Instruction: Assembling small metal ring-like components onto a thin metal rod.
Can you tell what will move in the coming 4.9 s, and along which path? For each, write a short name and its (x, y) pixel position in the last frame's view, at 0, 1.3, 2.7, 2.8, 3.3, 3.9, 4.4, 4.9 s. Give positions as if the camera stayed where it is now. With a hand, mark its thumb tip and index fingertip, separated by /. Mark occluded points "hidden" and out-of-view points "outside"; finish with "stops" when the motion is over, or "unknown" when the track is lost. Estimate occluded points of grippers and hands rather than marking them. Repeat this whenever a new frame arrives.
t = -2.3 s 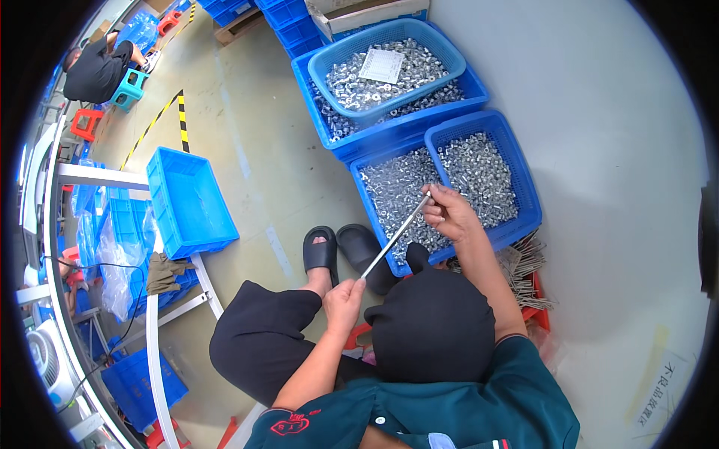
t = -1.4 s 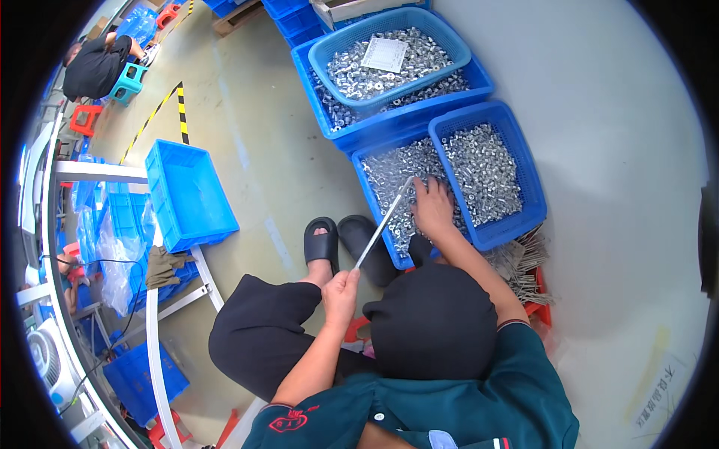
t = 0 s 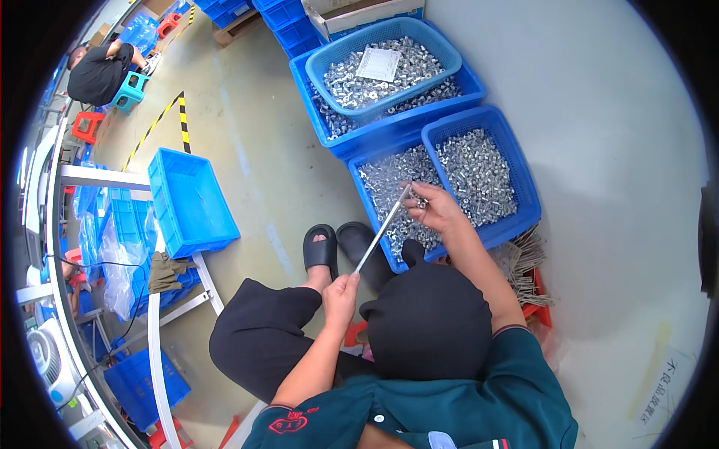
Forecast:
thin metal rod: (382, 230) (375, 226) (388, 224) (388, 220) (420, 199) (381, 230) (386, 233) (394, 235)
handful of small metal rings: (420, 202) (419, 224) (432, 211) (432, 218) (438, 208) (445, 198) (426, 203) (437, 204)
left hand: (355, 274)/(351, 289) (353, 270)/(352, 283) (359, 270)/(358, 284) (360, 264)/(359, 280) (388, 242)/(389, 264) (355, 275)/(357, 295) (353, 278)/(353, 290) (362, 277)/(359, 291)
right hand: (414, 183)/(402, 185) (406, 204)/(396, 203) (418, 191)/(407, 190) (416, 200)/(405, 197) (399, 241)/(390, 240) (445, 179)/(432, 181) (420, 180)/(411, 187) (429, 181)/(424, 192)

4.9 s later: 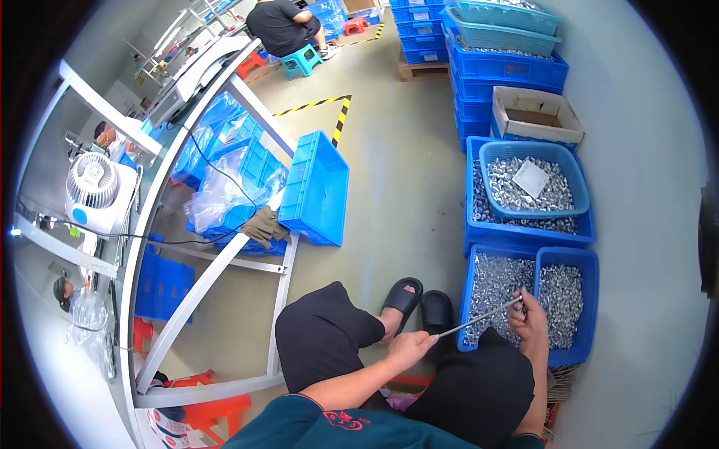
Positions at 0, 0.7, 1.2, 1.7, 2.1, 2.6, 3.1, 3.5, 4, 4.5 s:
thin metal rod: (479, 318) (487, 297) (476, 311) (476, 312) (471, 307) (478, 308) (475, 310) (479, 298) (475, 304) (476, 310)
handful of small metal rings: (521, 311) (497, 320) (523, 302) (522, 305) (505, 312) (527, 299) (521, 305) stops
left hand: (436, 336)/(424, 346) (445, 324)/(435, 337) (432, 333)/(421, 344) (431, 333)/(420, 343) (432, 330)/(422, 340) (431, 331)/(421, 341) (431, 332)/(420, 341) (436, 324)/(424, 335) (432, 328)/(421, 339) (431, 331)/(420, 342)
right hand: (525, 290)/(517, 296) (498, 306)/(490, 306) (528, 281)/(523, 279) (523, 285)/(518, 283) (508, 293)/(496, 293) (531, 282)/(522, 285) (518, 285)/(518, 287) (476, 315)/(467, 313) (532, 282)/(520, 284) (525, 281)/(514, 282)

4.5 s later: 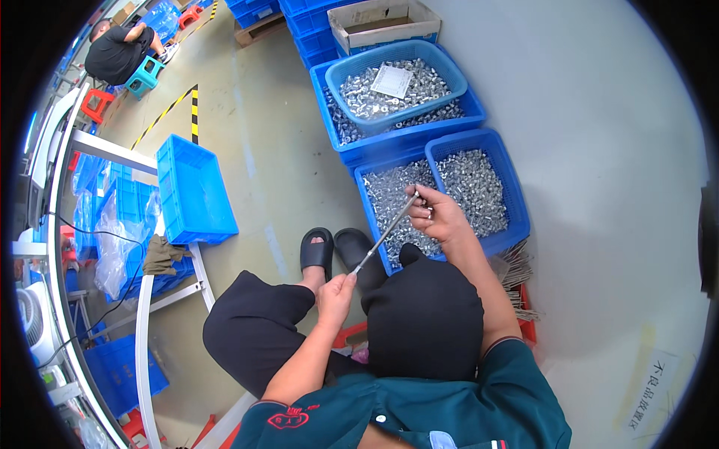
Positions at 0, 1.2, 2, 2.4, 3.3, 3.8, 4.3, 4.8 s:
thin metal rod: (385, 233) (387, 235) (374, 215) (377, 223) (387, 230) (374, 214) (388, 229) (386, 233)
handful of small metal rings: (428, 209) (434, 211) (406, 233) (417, 212) hidden hidden (427, 201) (431, 204)
right hand: (421, 184)/(410, 189) (425, 185)/(415, 193) (394, 220)/(387, 223) (416, 195)/(407, 201) (419, 182)/(413, 191) (384, 233)/(377, 238) (426, 183)/(419, 188) (419, 183)/(415, 192)

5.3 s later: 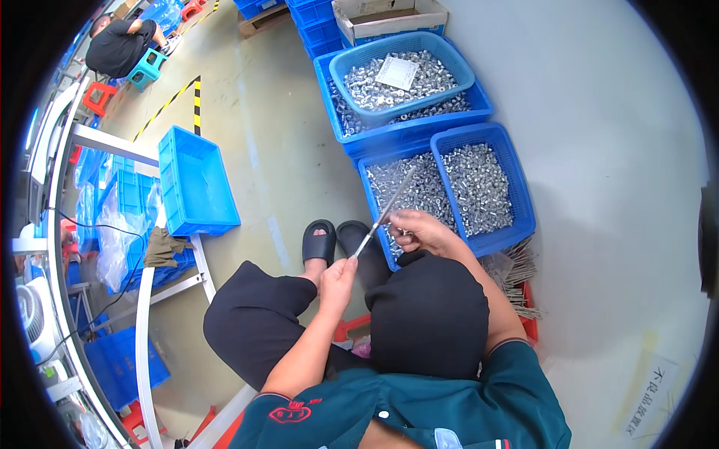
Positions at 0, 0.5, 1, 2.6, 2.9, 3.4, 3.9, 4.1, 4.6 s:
thin metal rod: (384, 213) (386, 222) (390, 228) (390, 223) (390, 223) (393, 225) (406, 214) (412, 212) (402, 193)
handful of small metal rings: (407, 233) (429, 198) hidden (434, 197) (434, 197) (442, 197) hidden hidden hidden
left hand: (353, 260)/(352, 274) (353, 267)/(351, 280) (351, 268)/(344, 280) (352, 267)/(348, 280) (352, 267)/(346, 281) (354, 266)/(347, 280) (363, 261)/(356, 276) (368, 261)/(360, 275) (368, 249)/(371, 268)
right hand: (397, 210)/(384, 223) (427, 177)/(419, 187) (423, 186)/(426, 186) (431, 179)/(421, 179) (432, 179)/(422, 179) (435, 179)/(427, 181) (450, 156)/(445, 166) (454, 153)/(452, 163) (411, 233)/(397, 229)

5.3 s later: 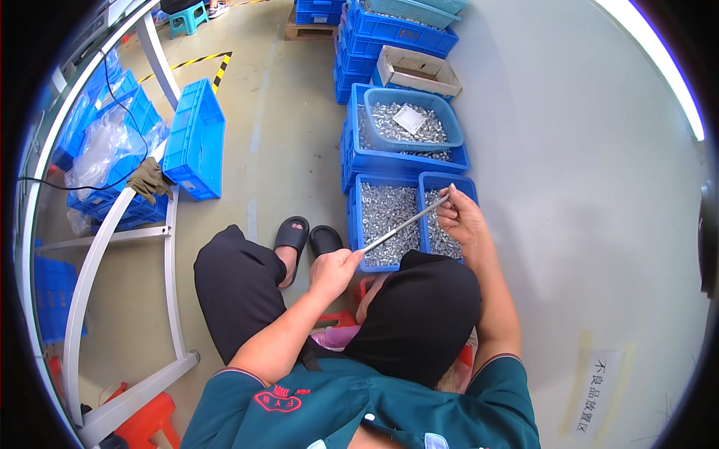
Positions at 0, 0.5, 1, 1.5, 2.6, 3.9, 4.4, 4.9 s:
thin metal rod: (406, 223) (405, 217) (396, 212) (398, 223) (397, 229) (374, 216) (376, 217) (375, 222)
left hand: (360, 252)/(348, 267) (364, 247)/(353, 263) (356, 244)/(345, 263) (355, 251)/(343, 267) (355, 252)/(343, 265) (340, 246)/(329, 263) stops
right hand: (452, 186)/(445, 192) (427, 193)/(425, 201) (429, 199)/(424, 194) (441, 187)/(438, 194) (440, 198)/(441, 199) (366, 240)/(365, 231) (389, 220)/(388, 224) (399, 219)/(392, 219)

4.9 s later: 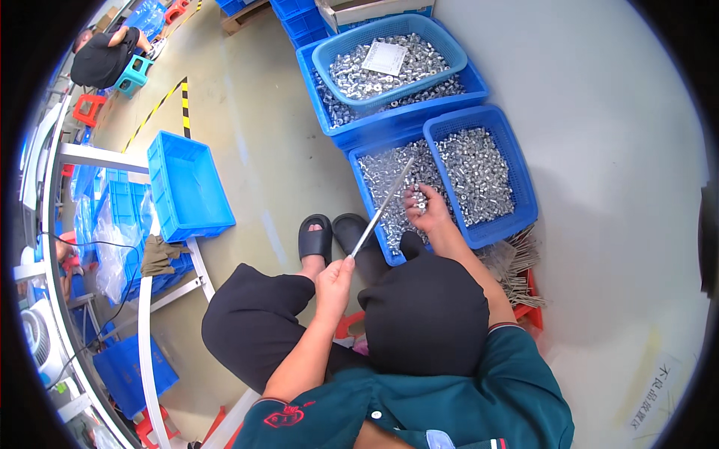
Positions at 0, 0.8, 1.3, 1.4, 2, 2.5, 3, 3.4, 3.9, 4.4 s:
handful of small metal rings: (419, 200) (424, 188) (421, 177) (419, 177) (433, 172) (437, 176) (434, 176) (433, 178) (424, 182) (437, 179)
right hand: (417, 183)/(409, 187) (412, 173)/(405, 171) (408, 173)/(403, 169) (406, 172)/(399, 169) (425, 152)/(415, 155) (429, 149)/(421, 161) (419, 151)/(414, 162) (418, 153)/(413, 163) (418, 159)/(403, 167) (425, 154)/(416, 158)

